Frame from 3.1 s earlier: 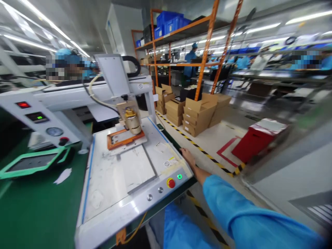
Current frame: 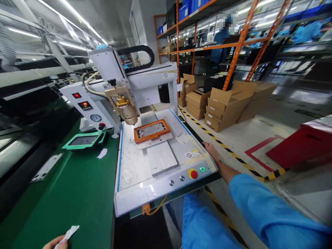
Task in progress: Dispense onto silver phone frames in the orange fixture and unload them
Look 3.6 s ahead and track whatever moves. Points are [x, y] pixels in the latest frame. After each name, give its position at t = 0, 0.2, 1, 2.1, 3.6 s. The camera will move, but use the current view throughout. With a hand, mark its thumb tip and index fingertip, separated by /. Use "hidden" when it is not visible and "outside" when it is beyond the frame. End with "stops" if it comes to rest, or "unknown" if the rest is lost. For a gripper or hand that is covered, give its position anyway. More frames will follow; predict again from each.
white wiping cloth: hidden [71, 233] [73, 231] outside outside
orange hinged fixture lid: [152, 131] [152, 131] [143, 129] [110, 157] hidden
silver phone frame: [151, 130] [151, 130] [151, 130] outside outside
right hand: [204, 149]/[202, 143] [211, 137]/[209, 135] [153, 124]/[152, 119] outside outside

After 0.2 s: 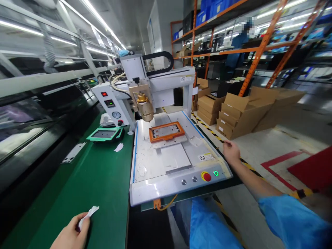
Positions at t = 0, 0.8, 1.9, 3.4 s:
white wiping cloth: [89, 214] [92, 213] outside outside
orange hinged fixture lid: [167, 131] [159, 128] [134, 149] hidden
silver phone frame: [166, 131] [166, 131] outside outside
left hand: [89, 216]/[87, 218] [84, 215]/[90, 215] outside unknown
right hand: [224, 143]/[222, 140] [168, 123]/[167, 119] outside outside

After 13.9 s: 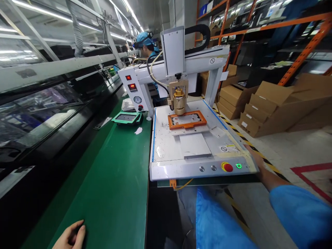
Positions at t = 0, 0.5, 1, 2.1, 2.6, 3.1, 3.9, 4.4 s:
orange hinged fixture lid: [187, 120] [187, 120] [187, 120] [181, 116] [171, 120] stops
silver phone frame: [187, 120] [187, 120] [187, 120] [187, 120] [181, 134] [137, 189] [42, 220] [42, 220]

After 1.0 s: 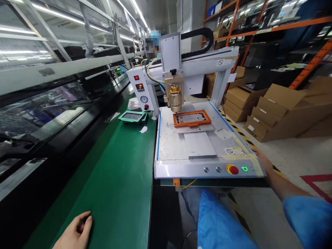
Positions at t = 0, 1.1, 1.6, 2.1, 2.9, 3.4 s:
orange hinged fixture lid: [192, 119] [188, 115] [178, 118] stops
silver phone frame: [192, 118] [192, 118] [187, 133] [141, 185] [51, 208] [51, 208]
left hand: [88, 213]/[88, 215] [89, 214]/[92, 214] [87, 215]/[91, 213] [59, 247]/[68, 238] unknown
right hand: [251, 150]/[250, 152] [197, 109]/[197, 101] [196, 132]/[195, 126] [136, 188]/[130, 183] outside/[97, 241] outside

